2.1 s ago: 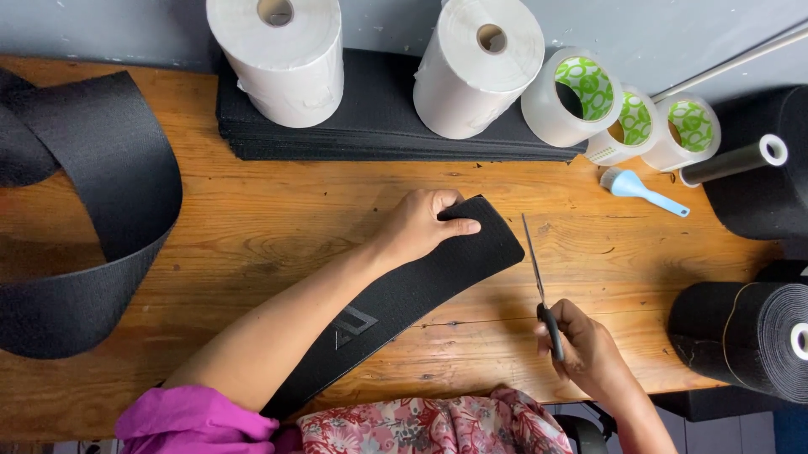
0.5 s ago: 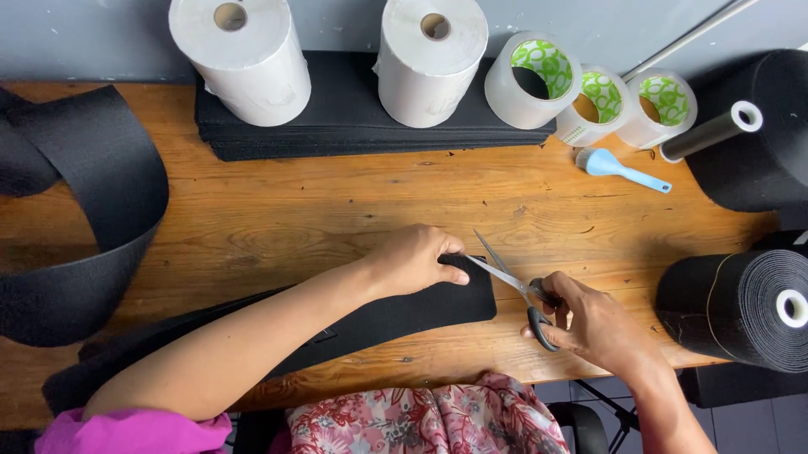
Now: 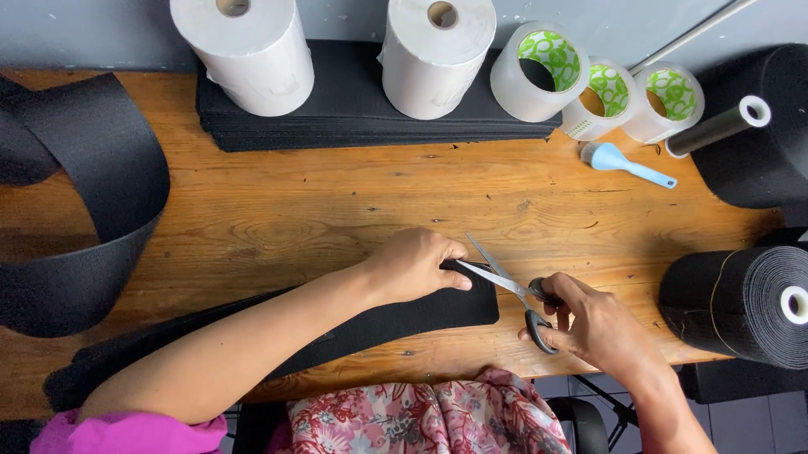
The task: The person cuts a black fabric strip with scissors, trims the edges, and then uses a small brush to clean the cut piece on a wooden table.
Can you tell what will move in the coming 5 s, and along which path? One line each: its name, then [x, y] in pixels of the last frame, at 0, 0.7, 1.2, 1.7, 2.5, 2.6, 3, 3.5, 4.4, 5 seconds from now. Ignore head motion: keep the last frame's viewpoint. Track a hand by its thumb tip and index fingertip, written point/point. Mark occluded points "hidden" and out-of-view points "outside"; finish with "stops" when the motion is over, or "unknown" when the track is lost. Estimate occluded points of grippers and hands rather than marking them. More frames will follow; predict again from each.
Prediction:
left hand: [466, 287]/[447, 279] [468, 290]/[456, 277] [469, 291]/[459, 279] [471, 291]/[458, 279] [467, 294]/[469, 276] [467, 293]/[466, 278] [468, 292]/[473, 273] [470, 290]/[452, 282] [471, 294]/[462, 278] [471, 294]/[466, 276]

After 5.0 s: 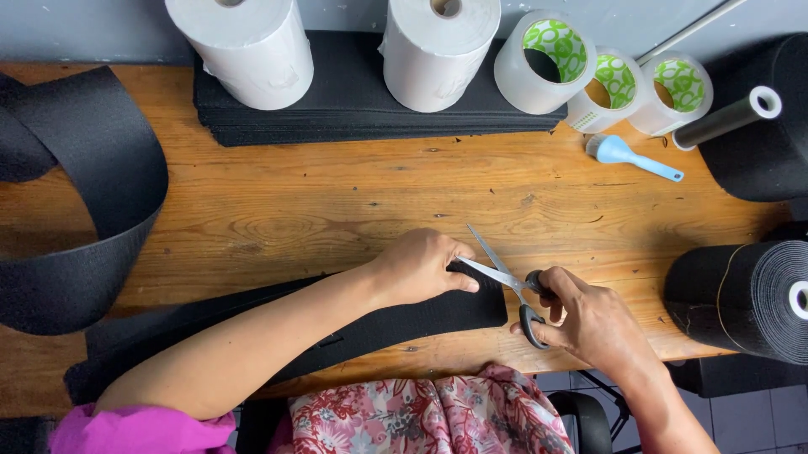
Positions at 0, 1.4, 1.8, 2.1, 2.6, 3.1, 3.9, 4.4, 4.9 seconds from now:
black fabric strip with logo: [318, 349] [317, 351] [316, 352] [317, 353] [317, 354] [318, 354] [321, 328] [318, 319] [308, 307]
black-handled scissors: [518, 285] [525, 291] [529, 294] [532, 296] [530, 296] [536, 297] [519, 229] stops
left hand: [474, 289]/[469, 271] [474, 293]/[478, 278] [473, 296]/[486, 279] [475, 299]/[484, 285] [474, 300]/[485, 283] [474, 299]/[465, 280] [470, 259]/[459, 250] [473, 241]/[450, 236] [414, 207]/[409, 208]
right hand: [522, 328]/[545, 295] [536, 327]/[555, 305] [546, 326]/[564, 306] [547, 327]/[566, 302] [544, 328]/[562, 303] [554, 320]/[565, 303] [544, 255]/[551, 227] [482, 208]/[482, 202] [453, 180]/[457, 187]

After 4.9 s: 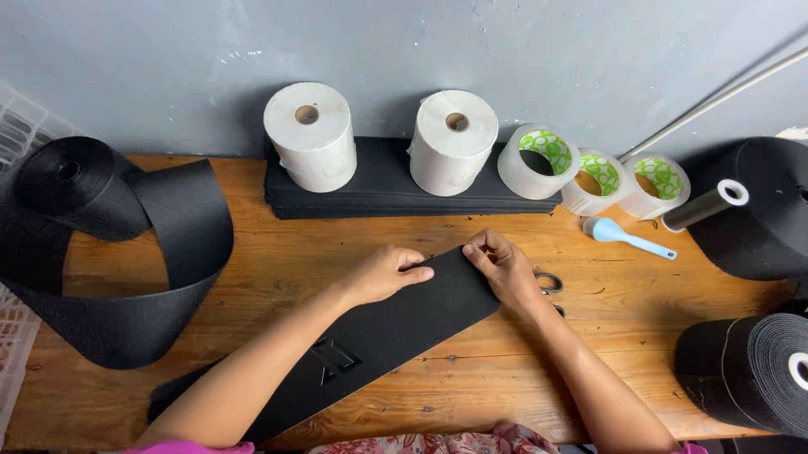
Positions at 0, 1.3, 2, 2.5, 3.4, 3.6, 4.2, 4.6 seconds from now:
black fabric strip with logo: [336, 356] [338, 358] [388, 288] [393, 277] [410, 262] [421, 250] stops
left hand: [432, 270]/[428, 272] [418, 268]/[416, 275] [340, 295]/[340, 266] [337, 286]/[336, 254] [281, 270]/[277, 236] [291, 269]/[271, 231] [295, 258]/[290, 244] [294, 252]/[287, 237]
right hand: [466, 249]/[469, 254] [459, 252]/[467, 251] [533, 220]/[538, 224] [538, 219]/[544, 222] [562, 213]/[561, 219] [576, 211]/[572, 217] [566, 223]/[568, 224] [557, 222]/[562, 222]

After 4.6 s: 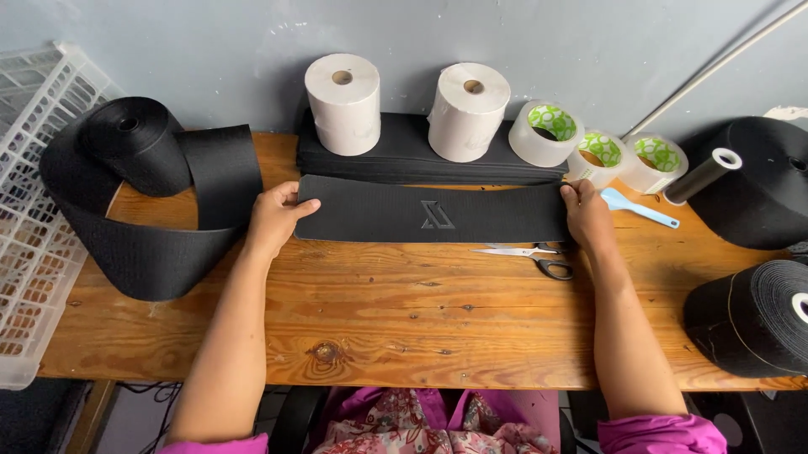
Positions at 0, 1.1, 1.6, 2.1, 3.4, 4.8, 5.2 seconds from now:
small light blue brush: [631, 207] [631, 207] [631, 207] [631, 207] [631, 207] [615, 159] [439, 214]
left hand: [322, 203]/[316, 191] [294, 212]/[313, 211] [328, 221]/[309, 182] [323, 220]/[305, 184] [325, 207]/[324, 183] [322, 209]/[325, 194] [326, 210]/[328, 192]
right hand: [564, 187]/[569, 190] [583, 208]/[576, 197] [555, 211]/[574, 188] [547, 211]/[572, 186] [571, 199]/[578, 193] [609, 172]/[623, 155] [451, 222]/[448, 204]

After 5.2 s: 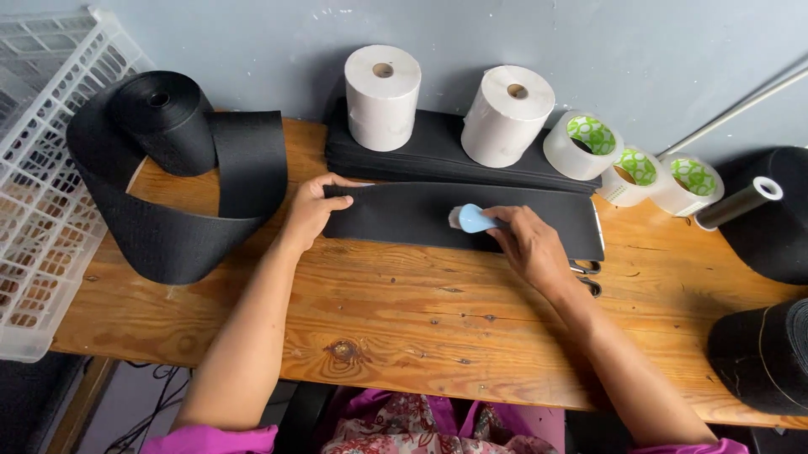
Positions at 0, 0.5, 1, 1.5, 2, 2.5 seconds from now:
small light blue brush: [480, 221] [441, 198] [442, 212] [444, 211] stops
right hand: [488, 229]/[486, 210] [447, 204]/[449, 192] [446, 216]/[448, 211] [451, 215]/[445, 203] [452, 210]/[453, 197] [457, 215]/[457, 203]

